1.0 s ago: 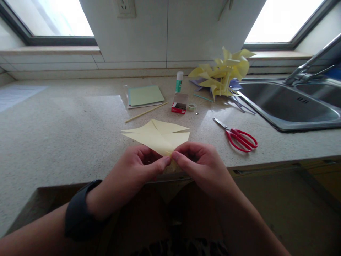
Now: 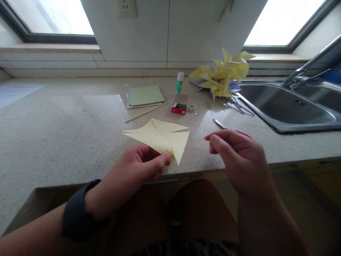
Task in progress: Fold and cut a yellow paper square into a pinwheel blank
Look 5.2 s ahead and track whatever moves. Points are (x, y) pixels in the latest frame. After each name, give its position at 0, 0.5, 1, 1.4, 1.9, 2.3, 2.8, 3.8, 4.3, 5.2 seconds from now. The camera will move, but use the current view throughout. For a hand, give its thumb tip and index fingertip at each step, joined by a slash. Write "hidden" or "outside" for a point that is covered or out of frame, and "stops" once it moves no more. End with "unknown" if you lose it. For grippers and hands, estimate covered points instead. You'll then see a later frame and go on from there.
yellow paper square with diagonal slits: (161, 137) (160, 136) (162, 138) (164, 140) (167, 141) (167, 141) (165, 139) (164, 140) stops
red-handled scissors: (229, 129) (233, 135) (236, 138) (191, 153) (188, 153) (190, 153) (210, 186) (206, 187) stops
left hand: (174, 157)/(169, 163) (172, 154)/(167, 161) (173, 158)/(169, 162) (177, 165)/(180, 158) (178, 167)/(182, 159) (178, 166)/(180, 162) (174, 157)/(172, 164) stops
right hand: (210, 136)/(206, 142) (234, 140)/(237, 142) (222, 150)/(219, 145) (173, 170)/(174, 163) (173, 163)/(173, 167) (174, 162)/(176, 170) (203, 199)/(210, 203) unknown

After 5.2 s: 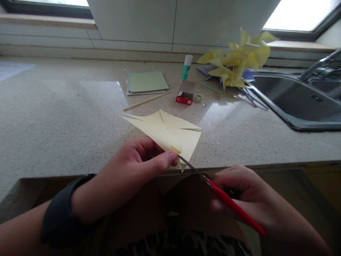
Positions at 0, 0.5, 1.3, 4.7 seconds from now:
yellow paper square with diagonal slits: (167, 132) (163, 129) (160, 127) (178, 143)
red-handled scissors: (215, 188) (205, 194) (193, 191) (216, 205)
left hand: (181, 155)/(179, 159) (176, 146)/(174, 152) (173, 144)/(172, 151) (175, 156)/(179, 161)
right hand: (205, 204)/(226, 215) (190, 208)/(201, 217) (176, 199)/(191, 212) (206, 216)/(209, 208)

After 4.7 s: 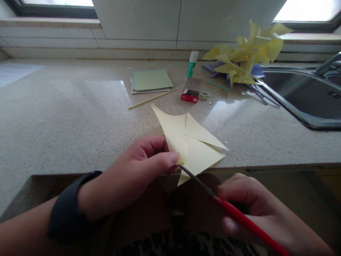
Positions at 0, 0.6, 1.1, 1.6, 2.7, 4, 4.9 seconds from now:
yellow paper square with diagonal slits: (186, 142) (190, 143) (193, 140) (186, 136) (198, 140) (196, 140) (189, 143)
red-handled scissors: (226, 207) (235, 214) (243, 180) (216, 163) (281, 159) (262, 177) (284, 177)
left hand: (184, 155)/(188, 161) (183, 155)/(187, 164) (188, 156)/(184, 166) (191, 168)/(188, 164) (181, 158)/(184, 155) (210, 184)/(211, 202) (193, 165)/(190, 174)
right hand: (216, 219)/(219, 210) (238, 246)/(224, 215) (227, 193)/(224, 203) (193, 169)/(194, 176) (246, 159)/(245, 170) (225, 171)/(222, 179) (229, 174)/(236, 179)

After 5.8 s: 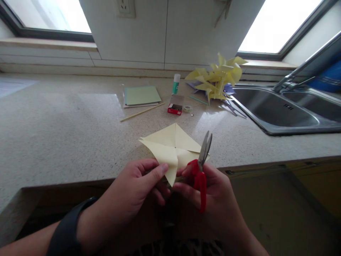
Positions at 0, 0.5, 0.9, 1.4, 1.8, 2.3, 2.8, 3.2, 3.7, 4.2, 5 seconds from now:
red-handled scissors: (200, 171) (199, 165) (199, 163) (199, 162) (200, 162) (200, 161) (200, 161) (199, 160) (199, 161) (197, 160) (204, 188)
left hand: (173, 165)/(175, 177) (176, 170)/(177, 179) (176, 173)/(177, 182) (177, 174)/(178, 180) (176, 172)/(175, 179) (177, 172)/(175, 180) (177, 172)/(176, 178) (176, 172)/(174, 179) (177, 174)/(173, 181) (178, 175)/(173, 183) (172, 165)/(165, 177)
right hand: (174, 186)/(183, 177) (174, 177)/(183, 175) (174, 177)/(183, 176) (172, 176)/(183, 176) (175, 175)/(183, 174) (176, 172)/(183, 175) (176, 173)/(184, 175) (175, 172)/(183, 175) (174, 173)/(181, 173) (175, 173)/(181, 178) (195, 202)/(201, 208)

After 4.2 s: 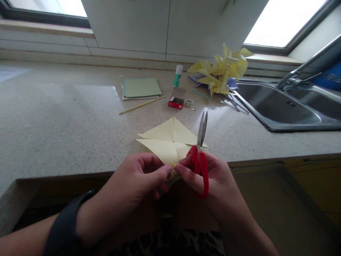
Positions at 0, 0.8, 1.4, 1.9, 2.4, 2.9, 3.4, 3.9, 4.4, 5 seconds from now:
red-handled scissors: (200, 154) (205, 182) (200, 191) (198, 192) stops
left hand: (179, 169)/(173, 177) (173, 159)/(166, 170) (171, 154)/(164, 167) (171, 156)/(164, 168) (172, 156)/(165, 168) stops
right hand: (176, 167)/(182, 171) (197, 196)/(202, 202) (194, 203)/(203, 209) (190, 204)/(199, 213) (190, 204)/(203, 212) (190, 202)/(203, 210) (190, 204)/(204, 212) (189, 203)/(201, 211) (190, 209)/(204, 213) (188, 209)/(204, 213)

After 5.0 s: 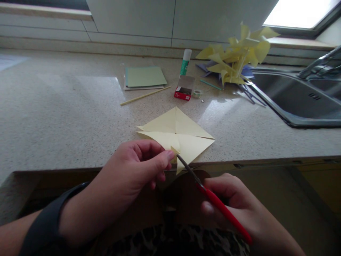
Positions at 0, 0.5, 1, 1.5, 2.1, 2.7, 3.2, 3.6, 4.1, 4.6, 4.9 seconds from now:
yellow paper square with diagonal slits: (176, 134) (176, 137) (177, 137) (176, 137) (176, 137) (177, 137) (172, 136) (170, 137) (168, 136) (168, 136) (171, 138)
red-handled scissors: (208, 194) (209, 196) (209, 195) (209, 195) (209, 194) (209, 196) (198, 203) (191, 204) (189, 203) (191, 202) (198, 201)
left hand: (180, 152)/(172, 168) (181, 154)/(172, 170) (179, 154)/(172, 170) (180, 153)/(172, 170) (179, 153)/(173, 170) (181, 153)/(173, 169) (176, 153)/(165, 169) (175, 150)/(162, 169) stops
right hand: (199, 215)/(216, 218) (201, 215)/(214, 220) (200, 211)/(213, 219) (202, 210)/(216, 219) (201, 210)/(217, 220) (201, 213)/(210, 220) (187, 221)/(194, 234) (177, 220)/(187, 232) (174, 219)/(183, 235) (177, 219)/(186, 234) (193, 221)/(196, 231)

